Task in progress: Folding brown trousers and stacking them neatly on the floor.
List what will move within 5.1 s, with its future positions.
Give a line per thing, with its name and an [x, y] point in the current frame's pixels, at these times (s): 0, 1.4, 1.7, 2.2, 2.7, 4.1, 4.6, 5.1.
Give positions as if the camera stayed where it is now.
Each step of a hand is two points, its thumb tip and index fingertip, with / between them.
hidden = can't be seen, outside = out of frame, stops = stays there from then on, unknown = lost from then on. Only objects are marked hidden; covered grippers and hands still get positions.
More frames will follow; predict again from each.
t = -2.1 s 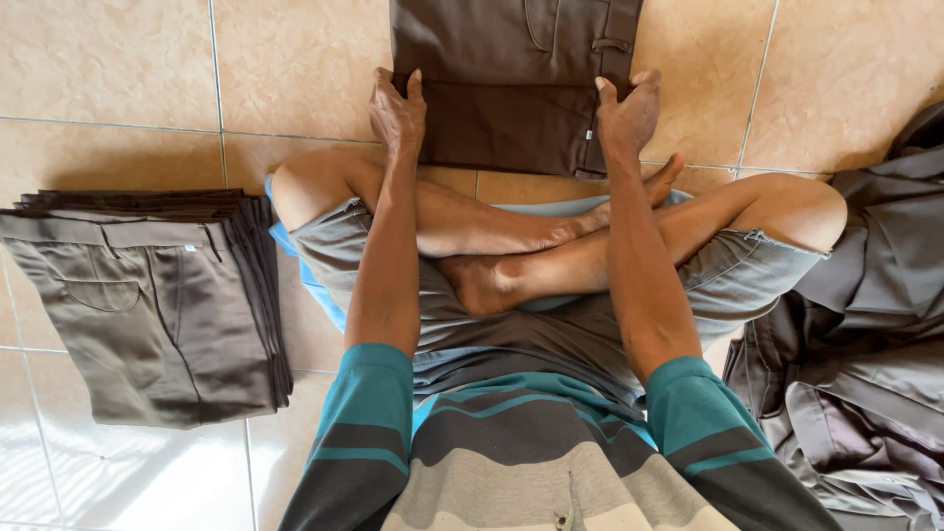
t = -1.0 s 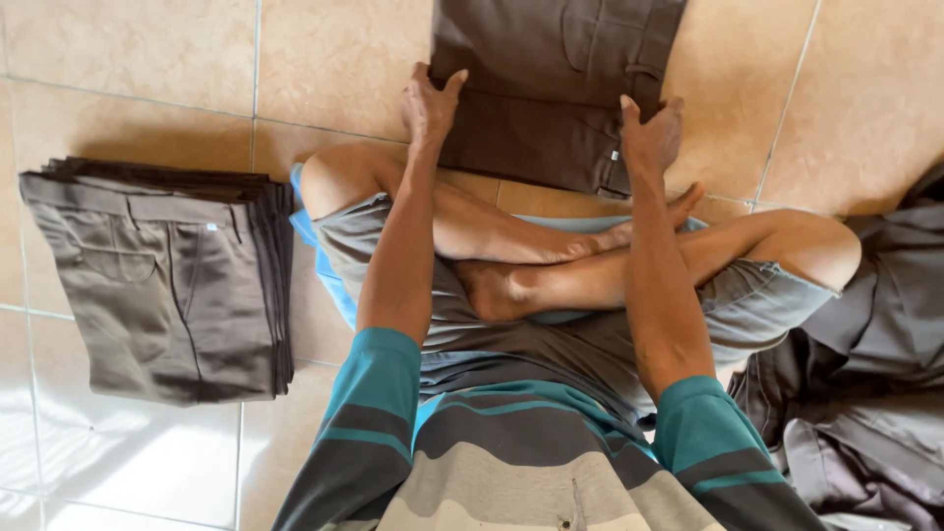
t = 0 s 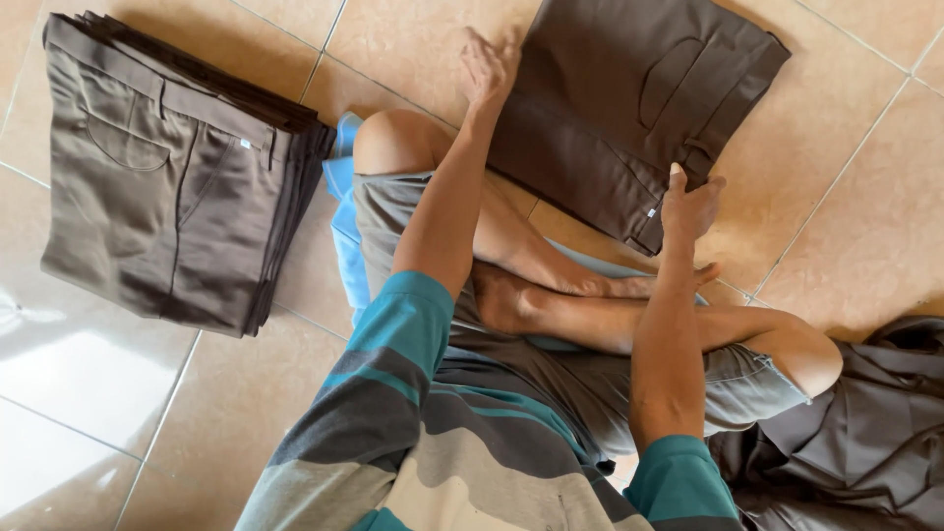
left hand: [517, 39]/[471, 35] [545, 96]/[533, 53] [547, 101]/[537, 56] [555, 100]/[545, 56] [554, 98]/[543, 54] [528, 85]/[518, 70] [517, 86]/[511, 70] [531, 89]/[508, 67]
right hand: [680, 166]/[704, 181] [650, 162]/[703, 154] [655, 167]/[706, 158] [707, 180]/[708, 190] [711, 181]/[713, 182] [700, 172]/[707, 181] [701, 174]/[706, 184] [697, 166]/[708, 184]

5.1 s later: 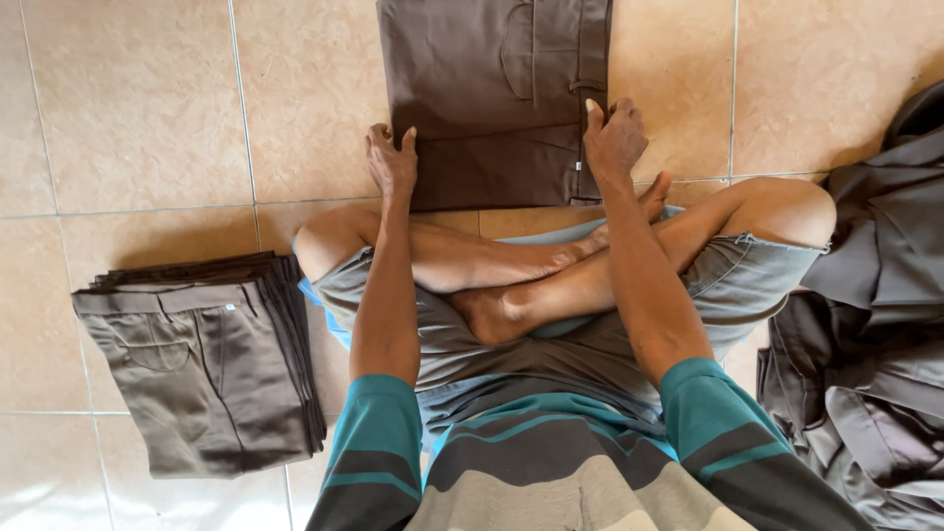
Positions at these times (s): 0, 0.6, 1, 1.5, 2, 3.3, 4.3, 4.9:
folded brown trousers: [499, 91] [483, 106] [355, 171] [50, 454] [16, 523] [210, 395] stops
left hand: [415, 133]/[388, 129] [403, 130]/[386, 129] [297, 190]/[269, 186] [99, 435]/[76, 458] [122, 523]/outside [259, 247]/[191, 251] outside [880, 273]/[924, 232]
right hand: [591, 103]/[613, 111] [587, 85]/[596, 84] [485, 70]/[493, 61] [188, 198]/[190, 191] [89, 316]/[80, 305] [399, 146]/[421, 97] outside outside

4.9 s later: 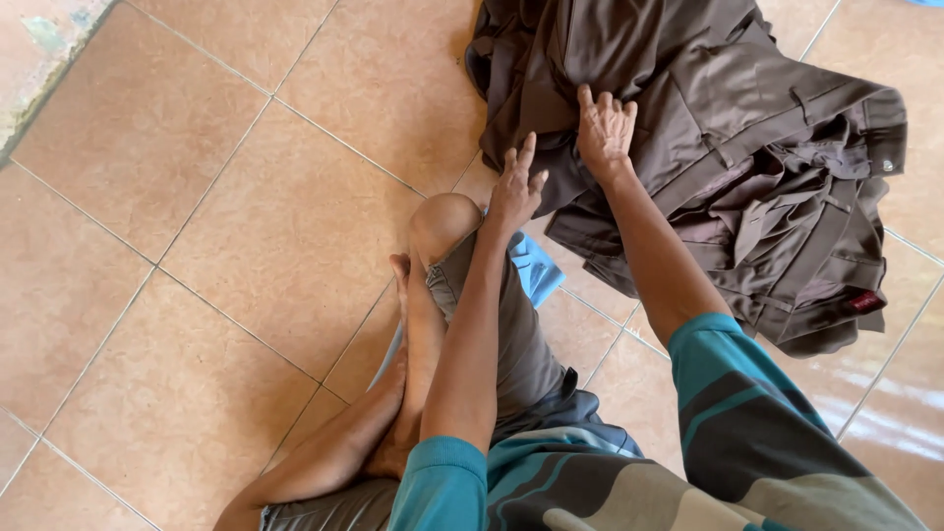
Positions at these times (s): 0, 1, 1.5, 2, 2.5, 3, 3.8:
loose brown trousers: [558, 96] [553, 118] [381, 146] [261, 223] [271, 241] [266, 349] [250, 366]
left hand: [546, 174]/[533, 135] [521, 149]/[515, 101] [318, 164]/[266, 135] [137, 279]/[28, 300] [94, 354]/[29, 378] [270, 415]/[233, 445] [226, 464]/[187, 460]
right hand: [590, 114]/[583, 94] [541, 208]/[573, 161] [476, 190]/[534, 128] [465, 181]/[447, 117] [402, 113]/[401, 95] [367, 386]/[365, 380] [305, 371]/[290, 357]

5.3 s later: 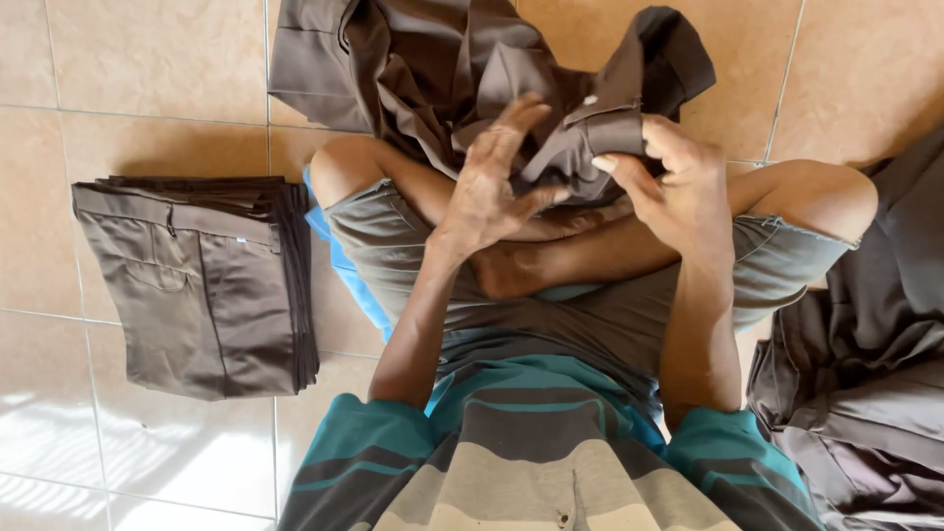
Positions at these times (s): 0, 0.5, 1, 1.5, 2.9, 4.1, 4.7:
loose brown trousers: [487, 91] [487, 107] [479, 105] [488, 110] [494, 94] [587, 19] [556, 61]
left hand: [571, 185]/[541, 135] [582, 219]/[586, 168] [397, 105]/[406, 103] [384, 106]/[396, 109] [617, 121]/[648, 114] outside [343, 65]/[337, 66]
right hand: [596, 158]/[599, 132] [590, 200]/[594, 168] [619, 113]/[637, 87] [639, 141]/[663, 143] [652, 162]/[656, 141] [630, 88]/[632, 82] [549, 153]/[569, 127]

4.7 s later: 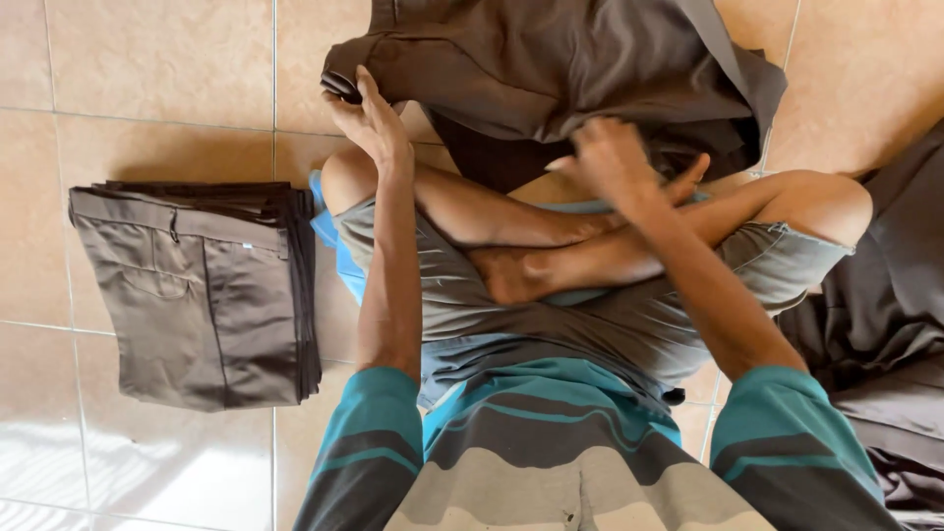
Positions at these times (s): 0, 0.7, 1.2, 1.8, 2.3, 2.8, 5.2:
loose brown trousers: [568, 74] [574, 82] [550, 90] [551, 71] [547, 85] [538, 86] [531, 108]
left hand: [359, 72]/[351, 73] [348, 95]/[334, 94] [318, 96]/[304, 89] [312, 101]/[293, 94] [307, 100]/[290, 97] [300, 99]/[284, 98] [289, 105]/[281, 112]
right hand: [555, 163]/[575, 138] [667, 137]/[692, 122] [689, 132]/[686, 113] [654, 89]/[639, 76] [626, 105]/[650, 75] [601, 133]/[588, 122] [556, 149]/[568, 115]

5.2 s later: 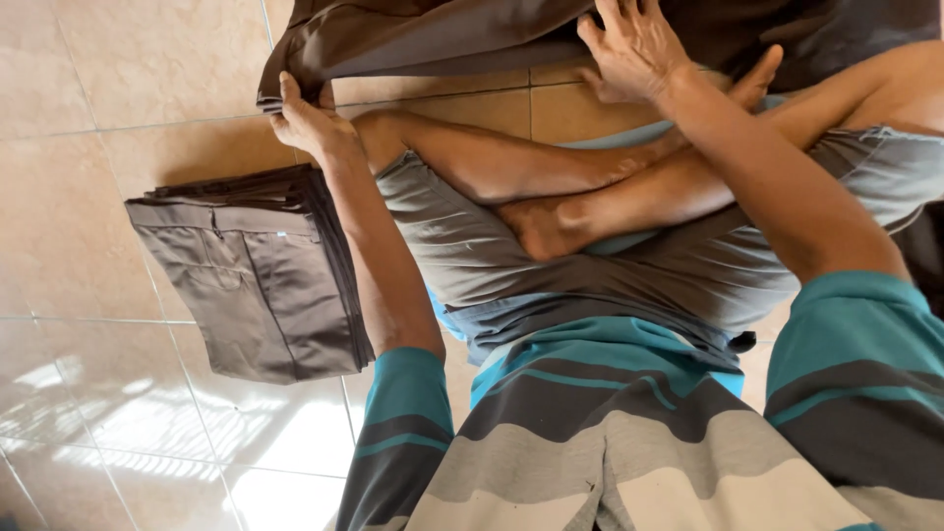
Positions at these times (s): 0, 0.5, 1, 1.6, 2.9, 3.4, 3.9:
loose brown trousers: [546, 24] [534, 15] [541, 12] [556, 5] outside [445, 33] outside
left hand: [283, 77]/[279, 86] [284, 82]/[275, 102] [281, 73]/[276, 90] [279, 74]/[271, 97] outside outside outside

